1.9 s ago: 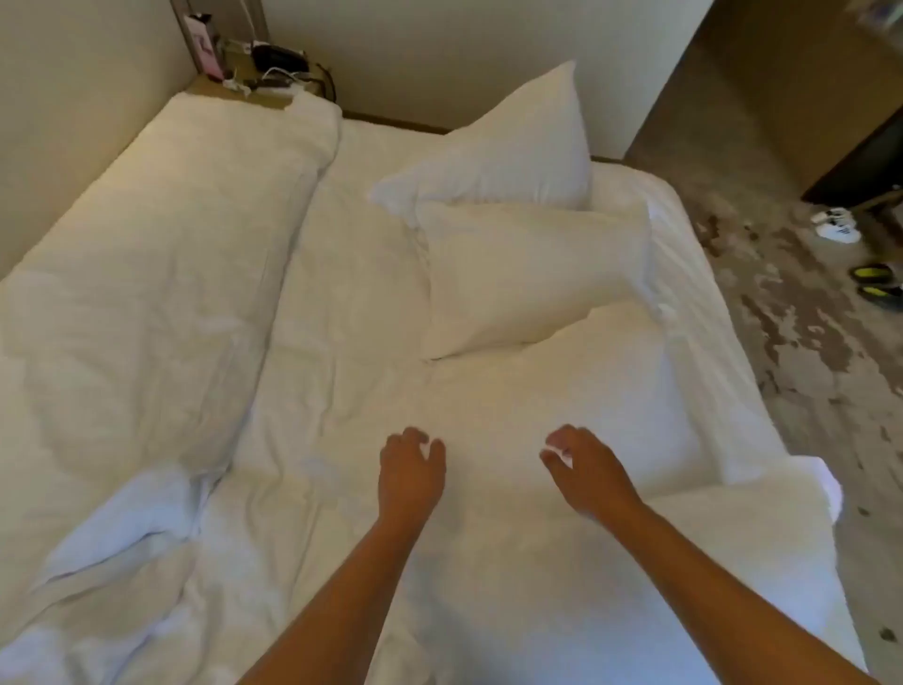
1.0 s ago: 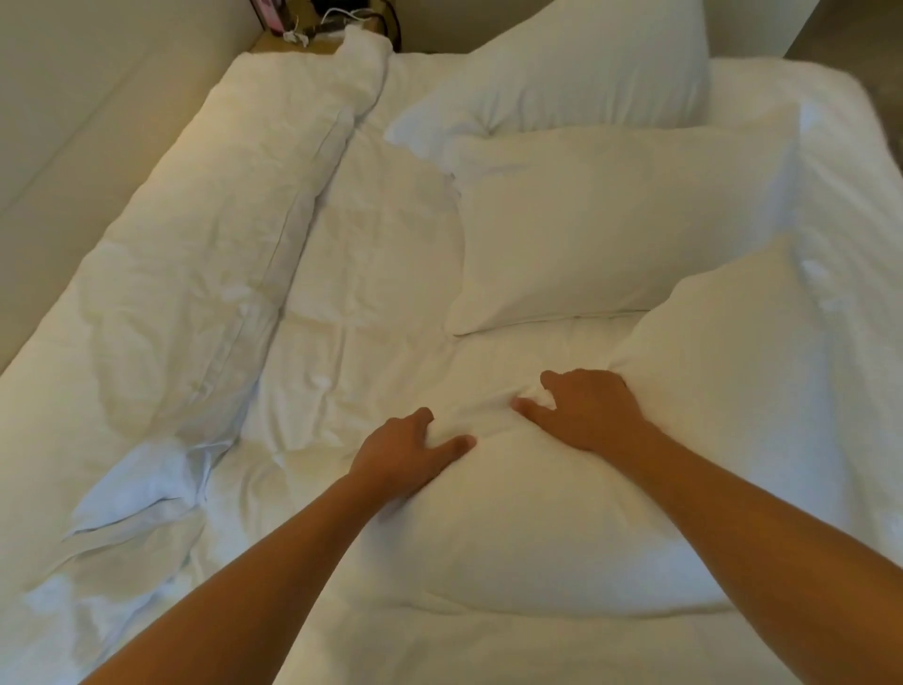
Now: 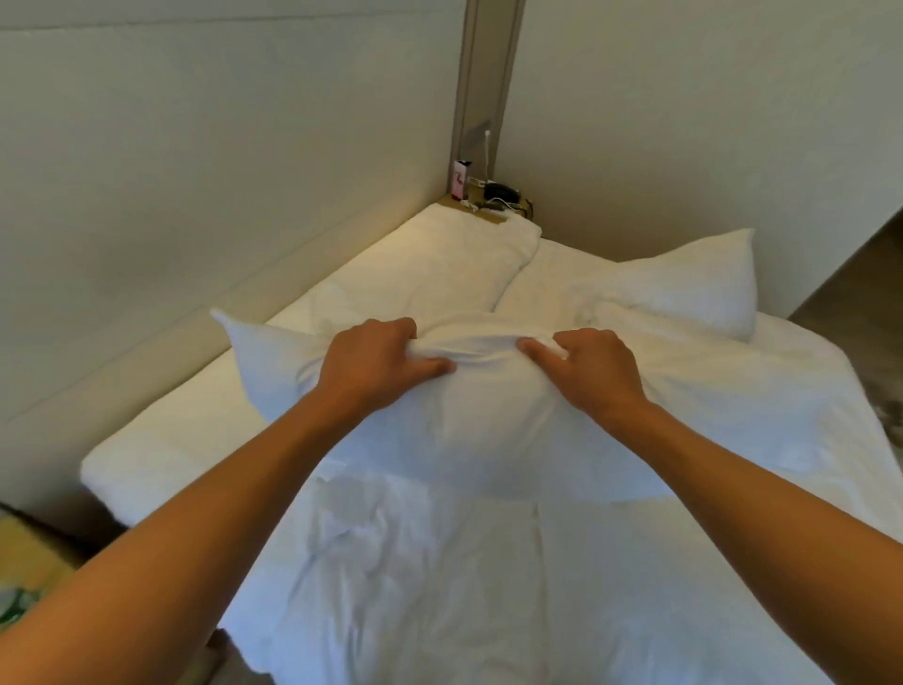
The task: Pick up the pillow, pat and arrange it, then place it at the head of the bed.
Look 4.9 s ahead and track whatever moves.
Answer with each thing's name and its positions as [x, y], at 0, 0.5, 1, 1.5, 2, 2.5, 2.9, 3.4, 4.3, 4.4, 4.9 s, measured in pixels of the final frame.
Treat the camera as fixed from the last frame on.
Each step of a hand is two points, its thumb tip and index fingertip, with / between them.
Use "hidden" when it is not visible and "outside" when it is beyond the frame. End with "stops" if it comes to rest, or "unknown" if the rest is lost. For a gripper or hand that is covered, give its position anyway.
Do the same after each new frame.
large white pillow: [515, 410] [336, 574] [321, 572] [329, 563] [376, 528] [347, 530] [321, 548] [306, 544] [266, 382] [261, 405] [271, 388]
left hand: [453, 356]/[415, 349] [295, 484]/[272, 484] [243, 475]/[218, 489] [232, 459]/[229, 470] [250, 431]/[241, 453] [231, 410]/[209, 432] [193, 433]/[187, 451] [196, 426]/[172, 451] [125, 307]/[130, 324] [138, 337]/[142, 354] [162, 343]/[166, 357]
right hand: [527, 337]/[568, 375] [397, 465]/[425, 484] [441, 472]/[453, 481] [442, 461]/[461, 464] [459, 429]/[477, 444] [458, 434]/[464, 456] [459, 450]/[458, 467] [458, 440]/[455, 457] [403, 314]/[404, 334] [399, 341]/[398, 360] [392, 348]/[398, 355]

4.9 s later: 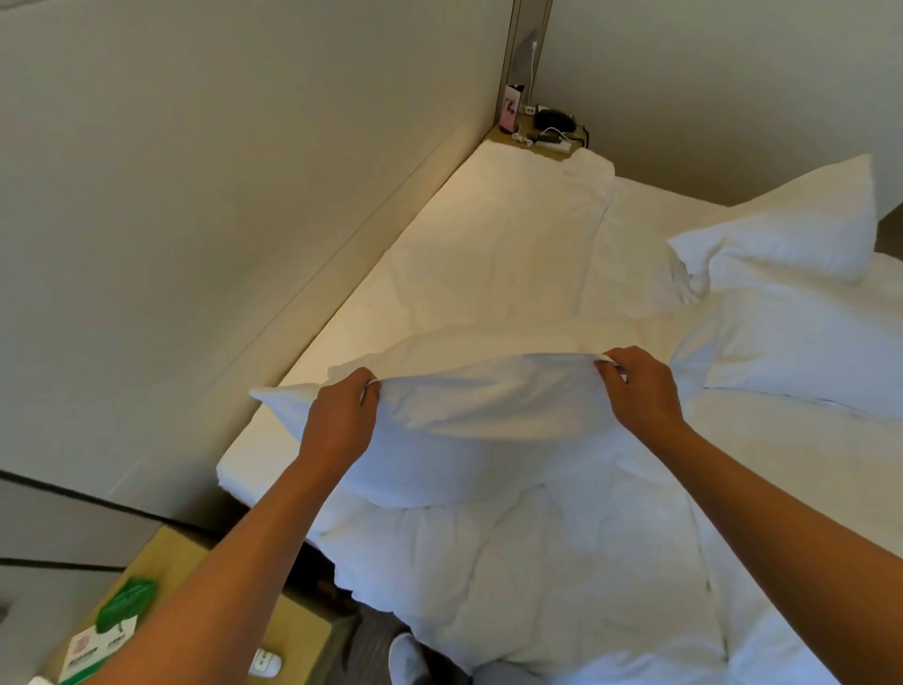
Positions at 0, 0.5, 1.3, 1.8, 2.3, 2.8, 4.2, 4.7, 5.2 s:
large white pillow: [487, 417] [473, 403] [461, 377] [373, 330] [379, 331] [410, 353] [347, 301] [339, 299] [355, 297]
left hand: [369, 379]/[373, 393] [377, 353]/[382, 368] [331, 279]/[340, 298] [238, 244]/[254, 264] [279, 261]/[288, 282] [307, 278]/[315, 294] [319, 303]/[304, 282] [346, 309]/[335, 294] [542, 373]/[533, 368]
right hand: [605, 360]/[603, 364] [584, 335]/[581, 341] [542, 222]/[545, 242] [463, 159]/[460, 174] [462, 180]/[464, 189] [460, 199]/[460, 206] [362, 294]/[375, 277] [404, 314]/[412, 309] [611, 436]/[618, 442]

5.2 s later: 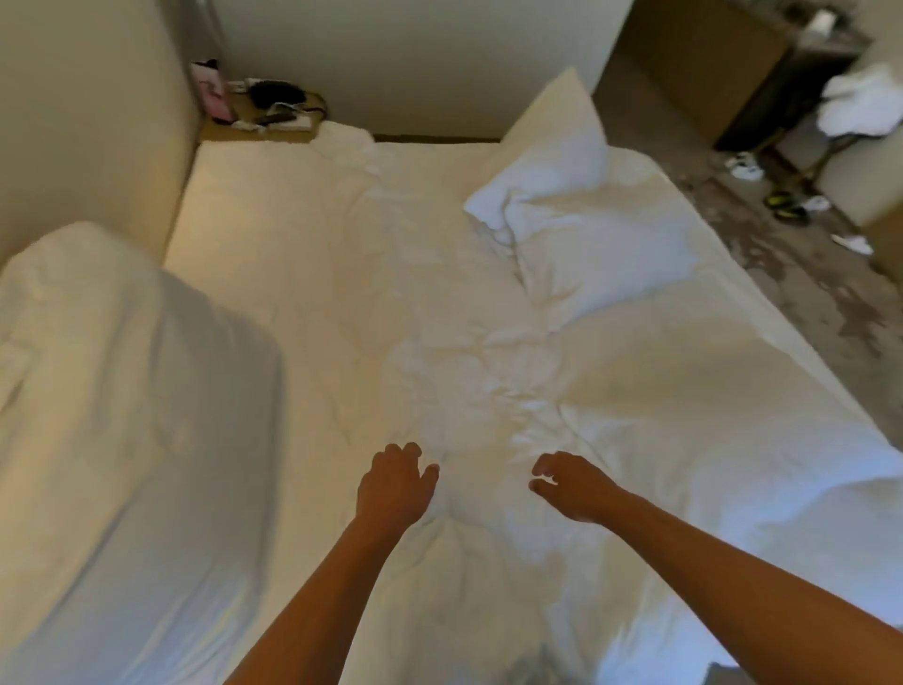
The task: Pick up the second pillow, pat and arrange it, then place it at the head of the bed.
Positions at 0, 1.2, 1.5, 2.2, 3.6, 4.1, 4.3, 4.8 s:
white pillow: [713, 417] [794, 411] [775, 406] [817, 418] [827, 471] [819, 468] [823, 463] [806, 467]
left hand: [433, 464]/[417, 454] [704, 402]/[671, 388] [686, 387]/[638, 379] [742, 416]/[701, 418] [677, 431]/[667, 440] [661, 437]/[655, 446] [656, 436]/[655, 453] [650, 443]/[641, 453]
right hand: [530, 482]/[536, 476] [730, 437]/[749, 424] [717, 438]/[740, 423] [761, 460]/[774, 445] [778, 415]/[778, 414] [781, 402]/[772, 407] [786, 393]/[780, 404] [765, 418]/[766, 416]

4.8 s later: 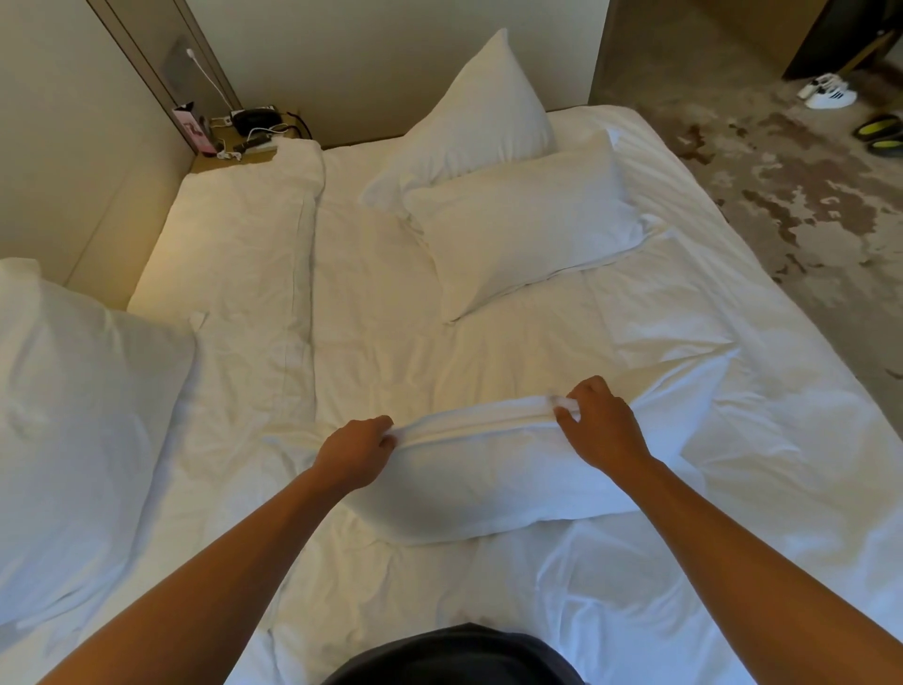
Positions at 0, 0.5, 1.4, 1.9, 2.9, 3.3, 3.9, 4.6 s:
white pillow: [501, 466] [485, 473] [222, 480] [180, 575] [155, 569] [168, 532] [223, 489] [197, 495]
left hand: [389, 435]/[379, 445] [366, 437]/[357, 459] [3, 489]/[29, 497] [34, 580]/[42, 599] [34, 568]/[9, 584] [36, 535]/[17, 549] [68, 497]/[52, 508] [29, 505]/[44, 512]
right hand: [560, 409]/[574, 407] [573, 397]/[580, 419] [320, 367]/[330, 394] [280, 456]/[295, 483] [286, 446]/[300, 462] [278, 409]/[291, 421] [295, 385]/[300, 392] [265, 378]/[275, 389]

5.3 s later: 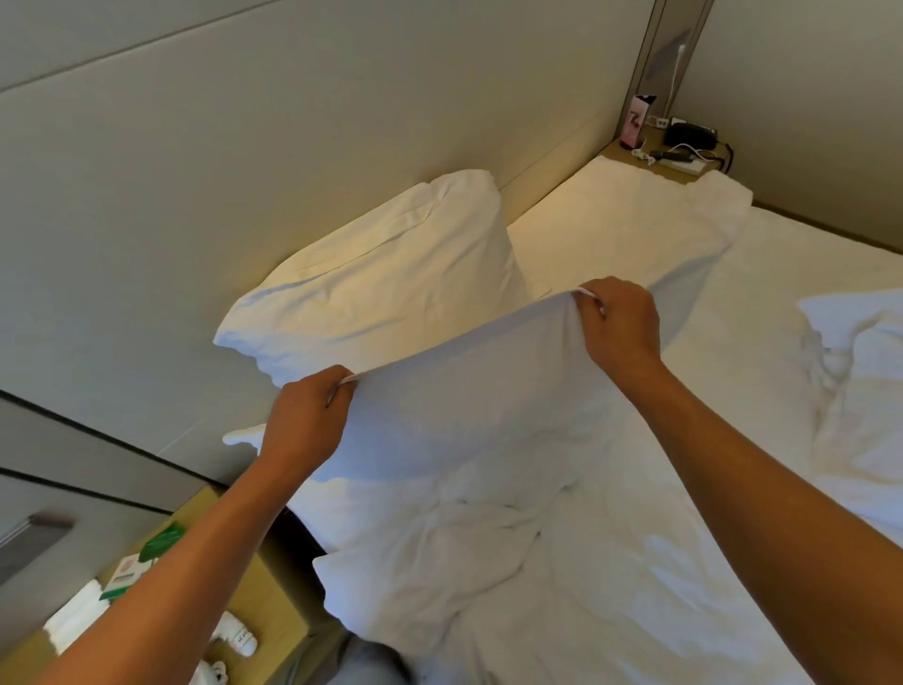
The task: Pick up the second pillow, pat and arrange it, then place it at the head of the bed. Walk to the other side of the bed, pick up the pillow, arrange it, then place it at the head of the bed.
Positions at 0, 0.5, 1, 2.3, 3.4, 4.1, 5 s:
white pillow: [466, 395] [459, 392] [430, 359] [425, 335] [402, 358] hidden hidden
left hand: [346, 376]/[353, 398] [380, 394]/[377, 420] [358, 364]/[361, 381] [412, 382]/[405, 346] [470, 452]/[472, 449] outside unknown
right hand: [587, 286]/[582, 292] [559, 292]/[557, 301] [500, 291]/[500, 283] [434, 354]/[489, 340] [531, 539]/[541, 539] outside unknown

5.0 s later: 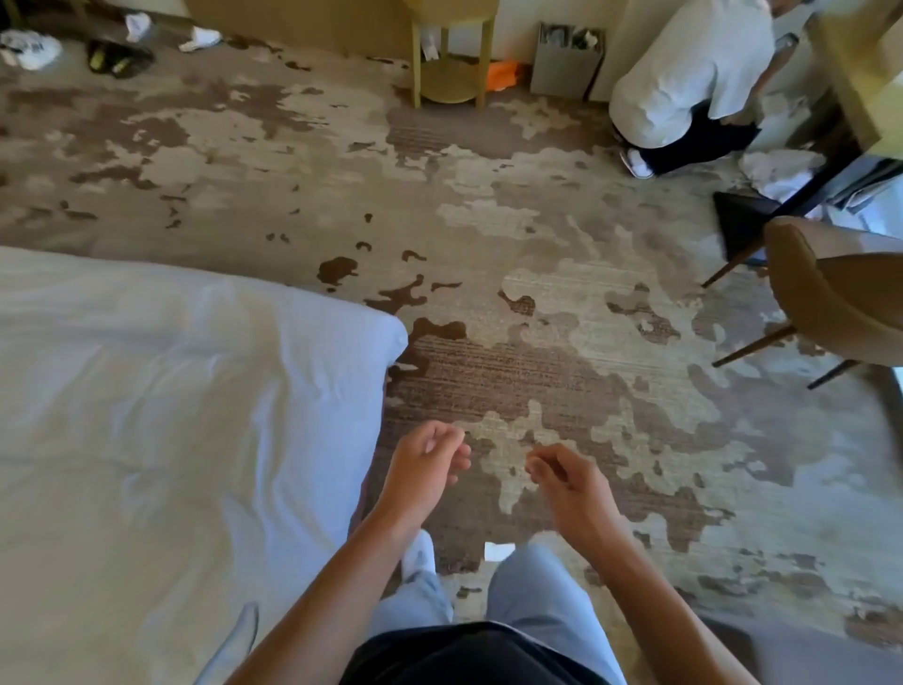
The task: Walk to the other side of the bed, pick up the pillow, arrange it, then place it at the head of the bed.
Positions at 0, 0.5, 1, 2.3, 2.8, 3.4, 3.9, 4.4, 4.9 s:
left hand: [458, 431]/[468, 441] [444, 196]/[452, 203] [333, 106]/[344, 110] outside outside outside outside outside outside
right hand: [533, 464]/[525, 470] [521, 221]/[518, 227] [378, 73]/[375, 78] outside outside outside outside outside outside

